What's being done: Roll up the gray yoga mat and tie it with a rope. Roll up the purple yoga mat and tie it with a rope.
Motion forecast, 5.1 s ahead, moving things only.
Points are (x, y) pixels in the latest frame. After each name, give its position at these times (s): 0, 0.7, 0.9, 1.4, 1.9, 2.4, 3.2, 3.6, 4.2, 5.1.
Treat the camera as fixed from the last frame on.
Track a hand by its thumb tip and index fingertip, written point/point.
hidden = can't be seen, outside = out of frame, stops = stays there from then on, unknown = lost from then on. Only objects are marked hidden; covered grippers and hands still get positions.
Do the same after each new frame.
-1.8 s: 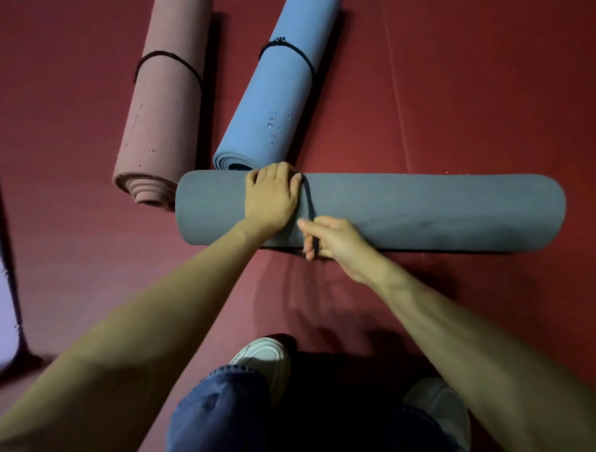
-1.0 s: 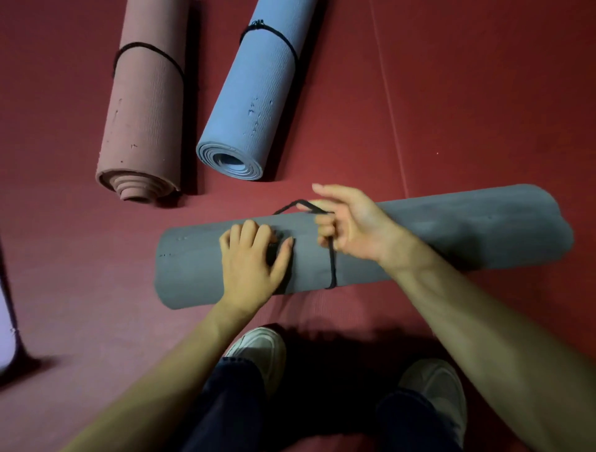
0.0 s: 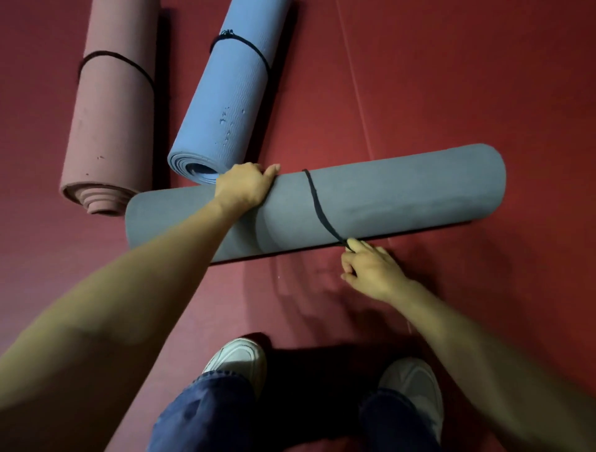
gray yoga mat: (319, 205) (326, 249) (326, 249) (320, 205) (318, 205) (282, 164) (314, 81) (318, 101) (318, 101) hidden
black rope loop: (321, 213) (339, 231) (343, 240) (325, 206) (330, 196) (322, 44) (322, 44) (322, 44) (322, 44) hidden
left hand: (276, 163)/(261, 177) (296, 256)/(268, 243) (306, 280)/(268, 239) (290, 184)/(265, 178) (280, 189)/(260, 187) (244, 278)/(236, 214) (260, 171)/(260, 162) (104, 272)/(110, 254) outside outside
right hand: (336, 274)/(346, 272) (336, 169)/(341, 173) (332, 192)/(333, 192) (328, 269)/(333, 267) (315, 220)/(320, 214) (270, 219)/(293, 221) (314, 159)/(318, 148) (151, 262)/(139, 220) (29, 329)/outside (40, 291)/(54, 286)

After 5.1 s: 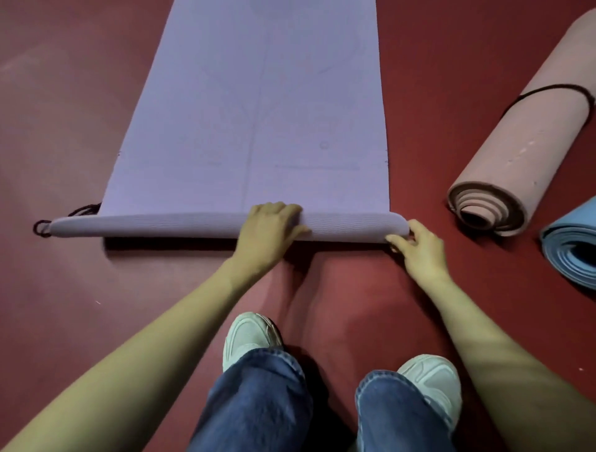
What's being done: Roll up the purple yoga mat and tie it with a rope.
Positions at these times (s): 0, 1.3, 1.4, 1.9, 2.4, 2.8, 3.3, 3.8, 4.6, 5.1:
purple yoga mat: (261, 130) (279, 184) (279, 183) (286, 187) (284, 192) (279, 202) (280, 206) (283, 208) (281, 204) (278, 198)
left hand: (309, 227)/(295, 215) (276, 313)/(279, 305) (266, 303)/(266, 301) (277, 326)/(271, 321) (281, 315)/(274, 306) (268, 333)/(260, 333) (272, 328)/(254, 324) (275, 326)/(258, 327) (273, 309)/(267, 305) (269, 309)/(258, 303)
right hand: (387, 237)/(397, 241) (312, 295)/(314, 288) (311, 293)/(314, 294) (320, 322)/(313, 304) (310, 315)/(310, 302) (303, 339)/(303, 328) (303, 328)/(313, 325) (315, 342)/(314, 318) (315, 326)/(316, 300) (310, 303)/(311, 286)

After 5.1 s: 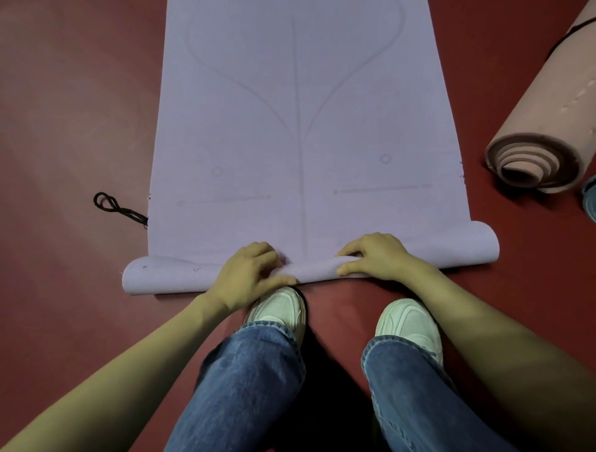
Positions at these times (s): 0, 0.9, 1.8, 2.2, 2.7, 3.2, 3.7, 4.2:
purple yoga mat: (304, 154) (297, 137) (298, 121) (296, 110) (296, 102) (294, 93) (293, 86) (294, 79)
left hand: (295, 274)/(281, 268) (288, 250)/(279, 251) (290, 233)/(283, 233) (300, 220)/(282, 217) (301, 223)/(284, 213) (294, 194)/(289, 187) (289, 200)/(272, 184) (289, 201)/(266, 183)
right hand: (334, 267)/(333, 250) (342, 249)/(344, 237) (335, 231)/(334, 211) (333, 226)/(336, 212) (328, 211)/(327, 191) (342, 219)/(349, 179) (334, 190)/(339, 158) (339, 190)/(342, 148)

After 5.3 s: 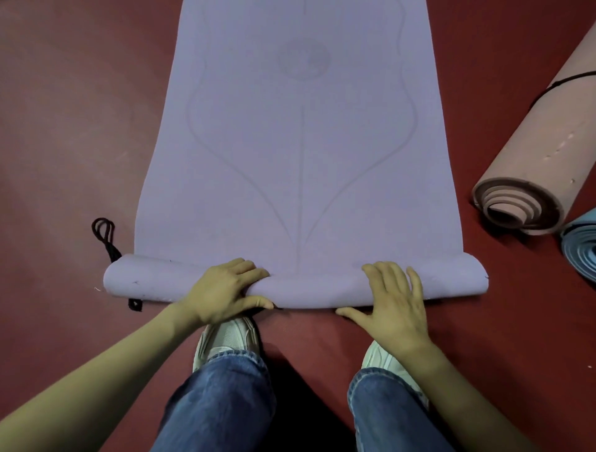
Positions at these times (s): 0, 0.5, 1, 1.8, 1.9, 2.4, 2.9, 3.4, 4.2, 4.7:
purple yoga mat: (301, 168) (299, 161) (299, 147) (300, 133) (301, 132) (301, 119) (301, 106) (303, 108) (308, 159) (309, 155)
left hand: (273, 302)/(268, 274) (275, 278)/(274, 257) (282, 273)/(267, 248) (291, 250)/(269, 223) (295, 247)/(270, 217) (294, 211)/(274, 191) (289, 224)/(265, 180) (289, 221)/(261, 197) (286, 304)/(270, 266) (280, 270)/(269, 245)
right hand: (338, 306)/(366, 273) (333, 287)/(348, 258) (322, 265)/(325, 235) (329, 249)/(328, 211) (328, 244)/(326, 207) (341, 243)/(344, 194) (336, 217)/(342, 166) (343, 221)/(344, 174) (350, 324)/(355, 264) (348, 288)/(349, 234)

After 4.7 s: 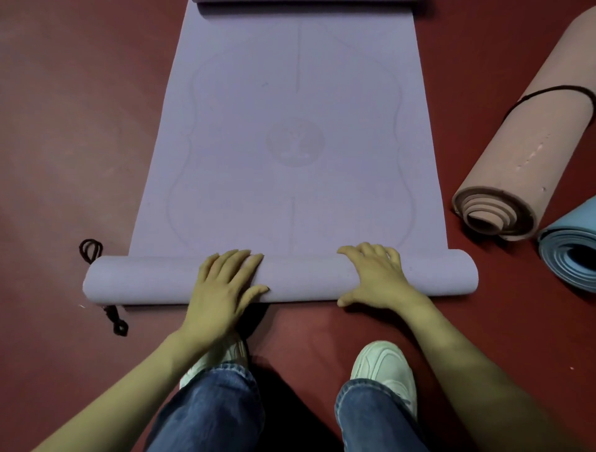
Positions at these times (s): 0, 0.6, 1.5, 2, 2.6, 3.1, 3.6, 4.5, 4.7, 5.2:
purple yoga mat: (293, 168) (295, 154) (294, 134) (296, 124) (297, 137) (299, 179) (299, 174) (301, 153) (301, 146) (301, 132)
left hand: (267, 282)/(255, 257) (276, 257)/(265, 227) (274, 228)/(263, 190) (266, 233)/(258, 180) (266, 256)/(259, 215) (267, 323)/(262, 274) (267, 309)/(269, 254) (275, 230)/(267, 221) (276, 249)/(264, 225) (280, 211)/(269, 189)
right hand: (334, 297)/(334, 243) (332, 293)/(333, 237) (339, 243)/(335, 202) (336, 236)/(330, 173) (339, 251)/(330, 201) (351, 336)/(338, 272) (332, 305)/(338, 259) (327, 265)/(331, 225) (328, 245)/(328, 207) (326, 258)/(330, 196)

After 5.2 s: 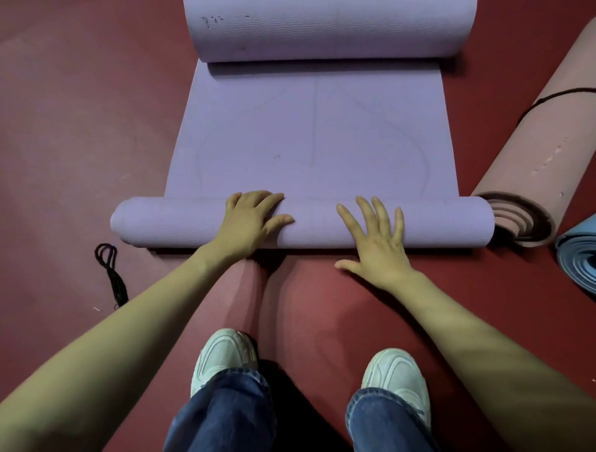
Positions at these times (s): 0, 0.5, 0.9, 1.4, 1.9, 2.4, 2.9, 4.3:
purple yoga mat: (313, 138) (313, 130) (312, 144) (305, 199) (304, 185) (305, 175) (306, 169) (278, 190)
left hand: (291, 216)/(280, 194) (300, 239)/(281, 182) (292, 260)/(279, 211) (279, 335)/(270, 279) (282, 295)/(276, 248) (284, 259)/(273, 234) (288, 283)/(272, 224) (252, 266)/(245, 239)
right hand: (337, 263)/(341, 201) (337, 240)/(339, 176) (342, 257)/(336, 204) (338, 343)/(332, 277) (354, 314)/(344, 248) (351, 290)/(340, 227) (350, 294)/(342, 226) (331, 277)/(314, 213)

